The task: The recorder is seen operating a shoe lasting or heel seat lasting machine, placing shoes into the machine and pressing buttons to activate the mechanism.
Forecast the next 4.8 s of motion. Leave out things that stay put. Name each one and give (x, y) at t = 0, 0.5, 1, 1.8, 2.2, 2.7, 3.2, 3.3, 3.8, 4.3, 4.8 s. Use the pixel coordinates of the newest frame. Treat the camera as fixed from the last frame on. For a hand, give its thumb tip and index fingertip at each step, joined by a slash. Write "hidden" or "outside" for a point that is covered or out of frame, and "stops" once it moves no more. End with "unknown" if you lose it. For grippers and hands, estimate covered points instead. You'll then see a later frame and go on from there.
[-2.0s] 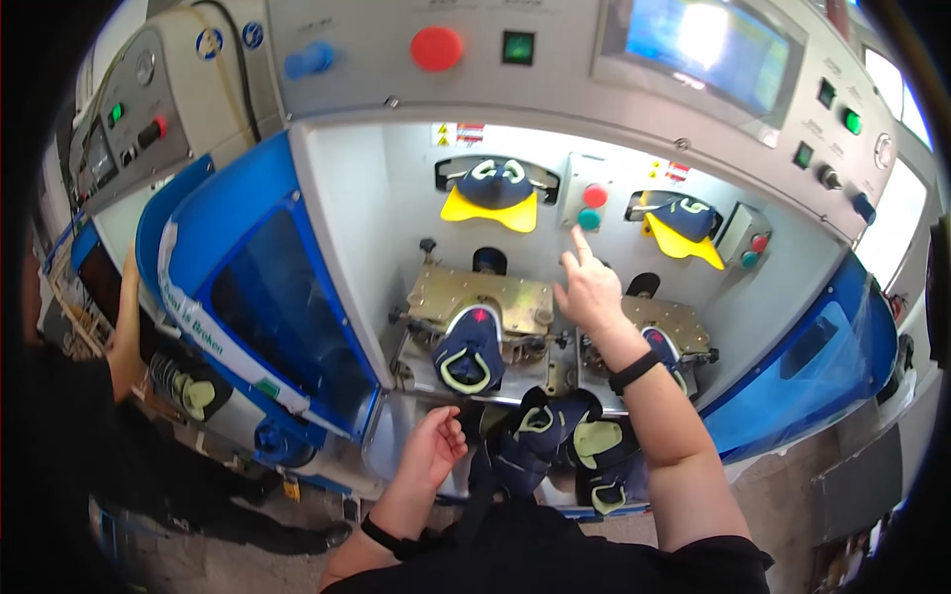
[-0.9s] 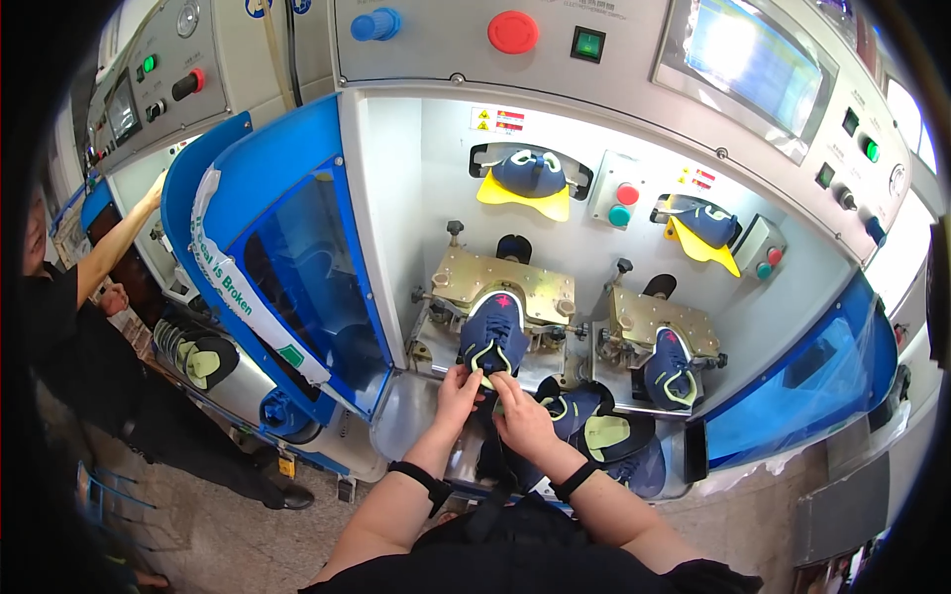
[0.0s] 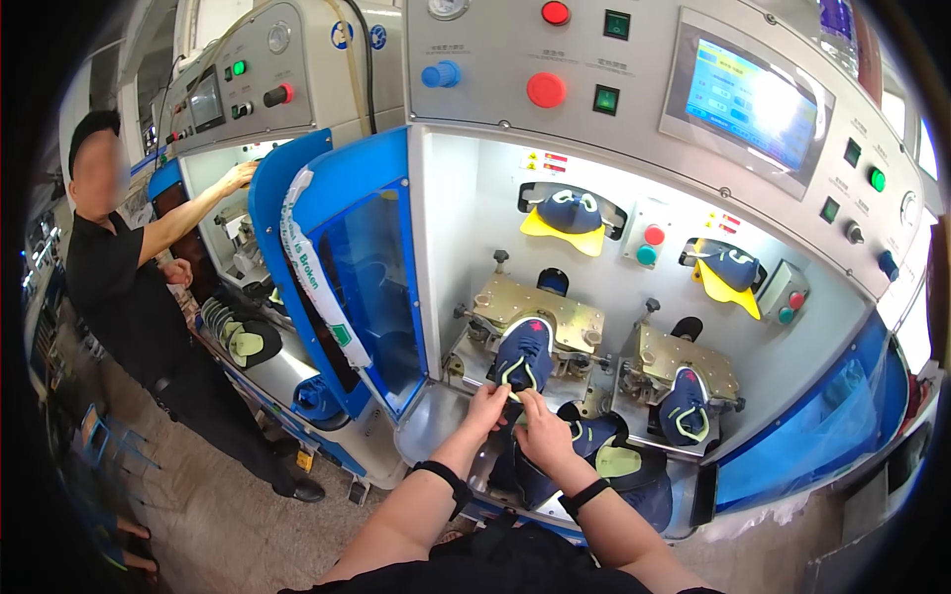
navy shoe upper with lime lining: (685, 407) (685, 407) (685, 407) (685, 407) (685, 407) (685, 407) (685, 407) (685, 407) (685, 407) (641, 504) (606, 415)
left hand: (508, 383)/(502, 390) (515, 380)/(505, 384) (509, 384)/(502, 388) (504, 385)/(494, 383) (503, 386)/(493, 361) (500, 388)/(492, 363) (496, 384)/(488, 361) (492, 384)/(485, 363) (485, 376)/(478, 360) (462, 404)/(462, 403) (571, 491)/(584, 460)
right hand: (519, 428)/(523, 395) (524, 428)/(526, 391) (520, 433)/(525, 395) (518, 435)/(523, 394) (520, 435)/(524, 394) (517, 432)/(519, 395) (510, 452)/(507, 436) (565, 452)/(568, 441) (661, 490)/(675, 476) (673, 497)/(689, 487) (682, 422)/(663, 397)

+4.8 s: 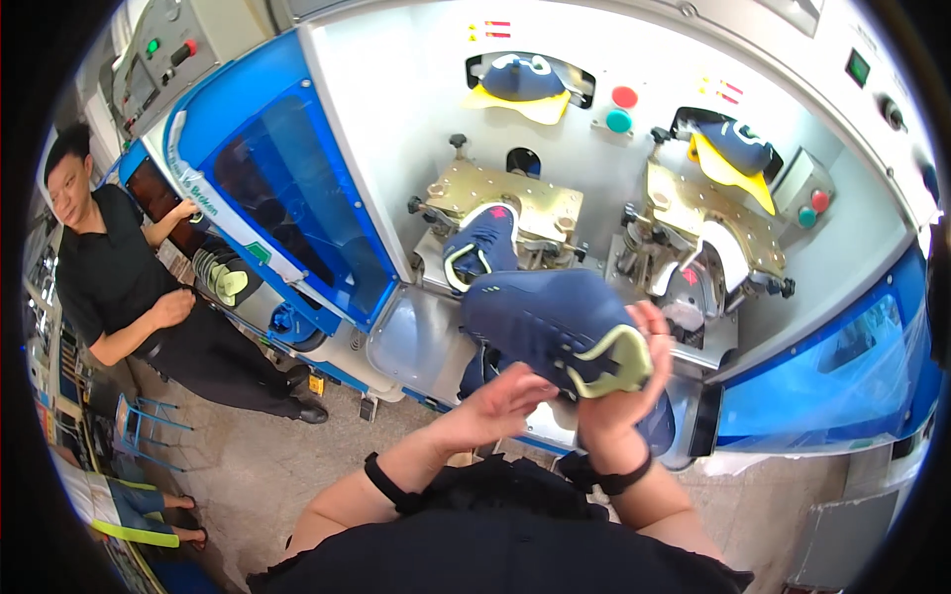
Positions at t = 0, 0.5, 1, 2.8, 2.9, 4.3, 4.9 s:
navy shoe upper with lime lining: (554, 327) (398, 324) (426, 337) (408, 330) stops
navy shoe upper with lime lining: (736, 146) (736, 146) (736, 146) (696, 323) (686, 328) (688, 303) (684, 303)
left hand: (526, 417)/(546, 378) (377, 328)/(394, 312) (434, 369)/(431, 335) (591, 379)/(604, 384) (606, 379)/(621, 380) (661, 339)/(667, 351) (660, 343)/(670, 356)
right hand: (664, 342)/(643, 306) (466, 406)/(464, 374) (454, 399)/(450, 383) (674, 381)/(689, 375) (657, 392)/(673, 387) (671, 329)/(677, 311) (670, 325)/(674, 308)

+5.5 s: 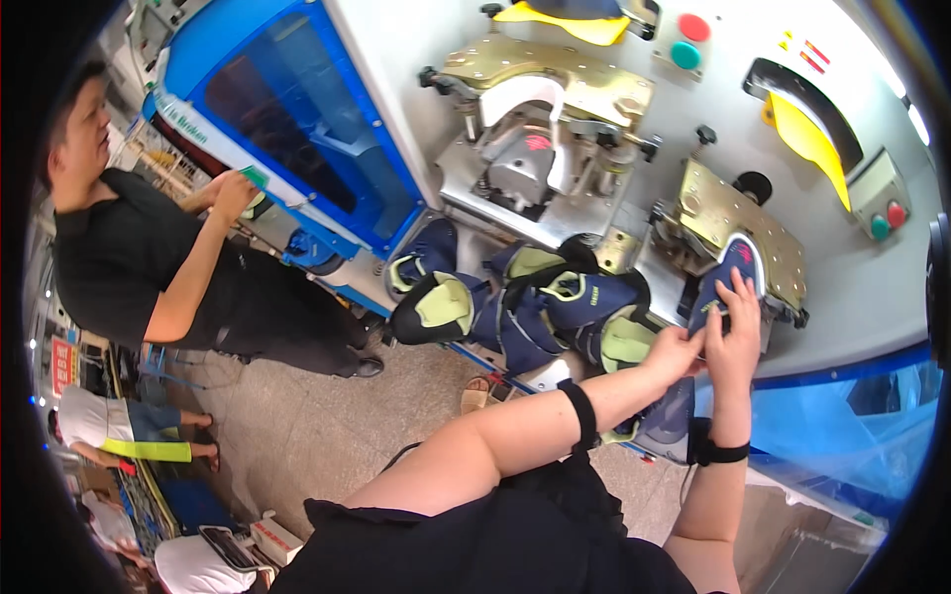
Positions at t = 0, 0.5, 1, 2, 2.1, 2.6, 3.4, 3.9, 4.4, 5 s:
navy shoe upper with lime lining: (443, 309) (443, 309) (450, 319) (485, 283) (480, 281) (412, 248) (421, 259) stops
navy shoe upper with lime lining: (585, 296) (585, 296) (585, 296) (585, 296) (585, 296) (585, 296) (585, 296) (572, 292) (644, 257) (811, 119)
left hand: (709, 325)/(704, 344) (445, 354)/(441, 370) (402, 341)/(406, 305) (426, 350)/(425, 309) (426, 347)/(425, 312) (389, 288)/(389, 272) (464, 275)/(465, 249) (447, 298)/(447, 295) (509, 341)/(509, 327) (493, 333)/(492, 321)
right hand: (720, 312)/(723, 288) (535, 329)/(527, 311) (473, 264)/(474, 262) (484, 259)/(456, 256) (478, 260)/(449, 258) (504, 350)/(500, 346) (574, 12)/(587, 6) (588, 274)/(601, 278) (621, 339)/(654, 327) (832, 149)/(852, 144)

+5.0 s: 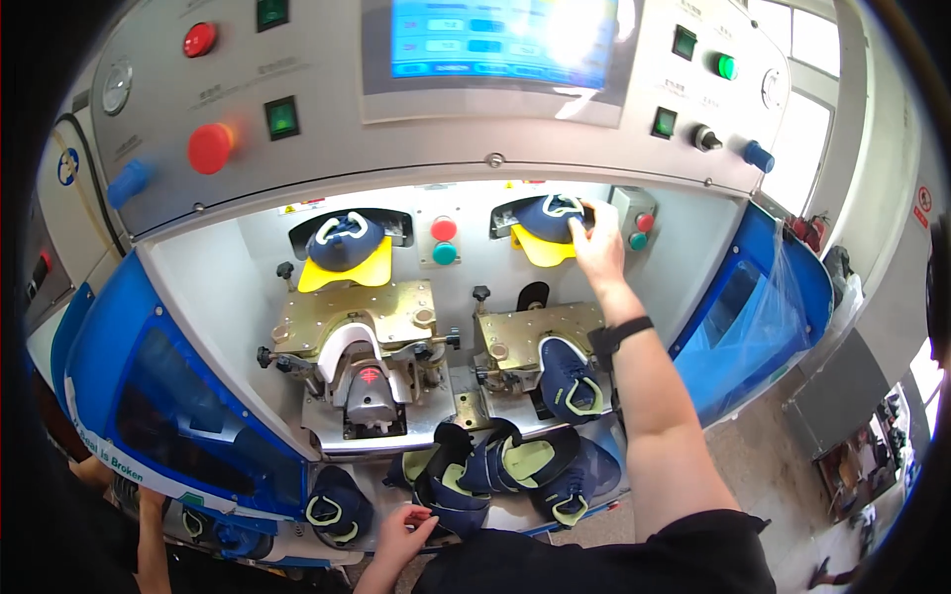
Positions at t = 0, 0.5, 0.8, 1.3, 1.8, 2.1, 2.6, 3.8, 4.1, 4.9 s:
navy shoe upper with lime lining: (345, 242) (345, 242) (345, 242) (344, 345) (352, 413) (360, 401) (355, 401) (356, 406) (363, 414) (350, 420)
navy shoe upper with lime lining: (453, 497) (453, 497) (453, 497) (453, 497) (453, 497) (453, 497) (453, 497) (453, 497) (453, 497) (473, 452)
left hand: (434, 521)/(427, 515) (451, 506)/(444, 503) (445, 468)/(438, 465) (377, 487)/(386, 479) (363, 443)/(380, 437) (365, 438)/(378, 433) (361, 441)/(378, 434) (357, 446)/(372, 444) (351, 444)/(366, 450) (461, 526)/(443, 516)
right hand: (577, 226)/(590, 209) (622, 262)/(620, 256) (414, 283)/(407, 274) (372, 415)/(364, 396) (379, 466)/(376, 436) (355, 441)/(354, 414) (350, 441)/(352, 417) (352, 452)/(355, 418) (384, 439)/(382, 416) (512, 437)/(498, 437)

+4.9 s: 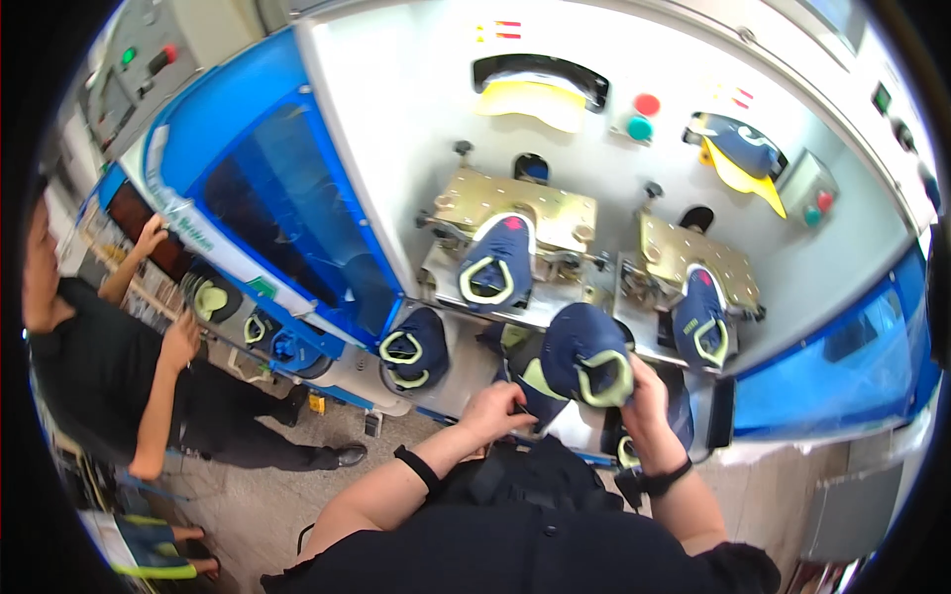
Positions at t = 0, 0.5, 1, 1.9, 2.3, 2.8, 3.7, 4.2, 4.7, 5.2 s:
navy shoe upper with lime lining: (587, 353) (542, 337) (521, 207) (552, 82) stops
left hand: (533, 423)/(522, 404) (533, 357)/(556, 337) (415, 294)/(463, 268) (406, 316)/(446, 323) (440, 323)/(462, 331) (486, 301)/(493, 309) (502, 301)/(501, 311) (505, 298)/(504, 305) (510, 298)/(512, 308) (510, 303)/(511, 310)
right hand: (633, 356)/(619, 349) (646, 386)/(641, 356) (564, 301)/(560, 278) (622, 173)/(636, 160) (595, 222)/(596, 203) (494, 342)/(501, 310) (514, 356)/(517, 313) (517, 353)/(516, 312) (518, 342)/(520, 310) (510, 342)/(514, 313)

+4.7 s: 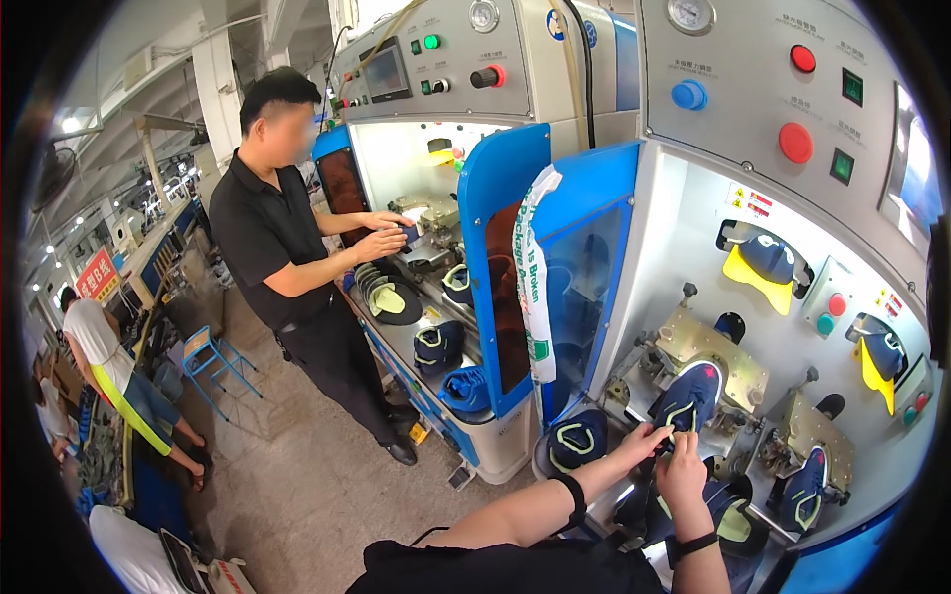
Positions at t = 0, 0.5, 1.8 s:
left hand: (668, 424)/(660, 433) (665, 428)/(658, 434) (641, 418)/(643, 429)
right hand: (661, 462)/(676, 437) (655, 460)/(671, 438) (685, 555)/(702, 542)

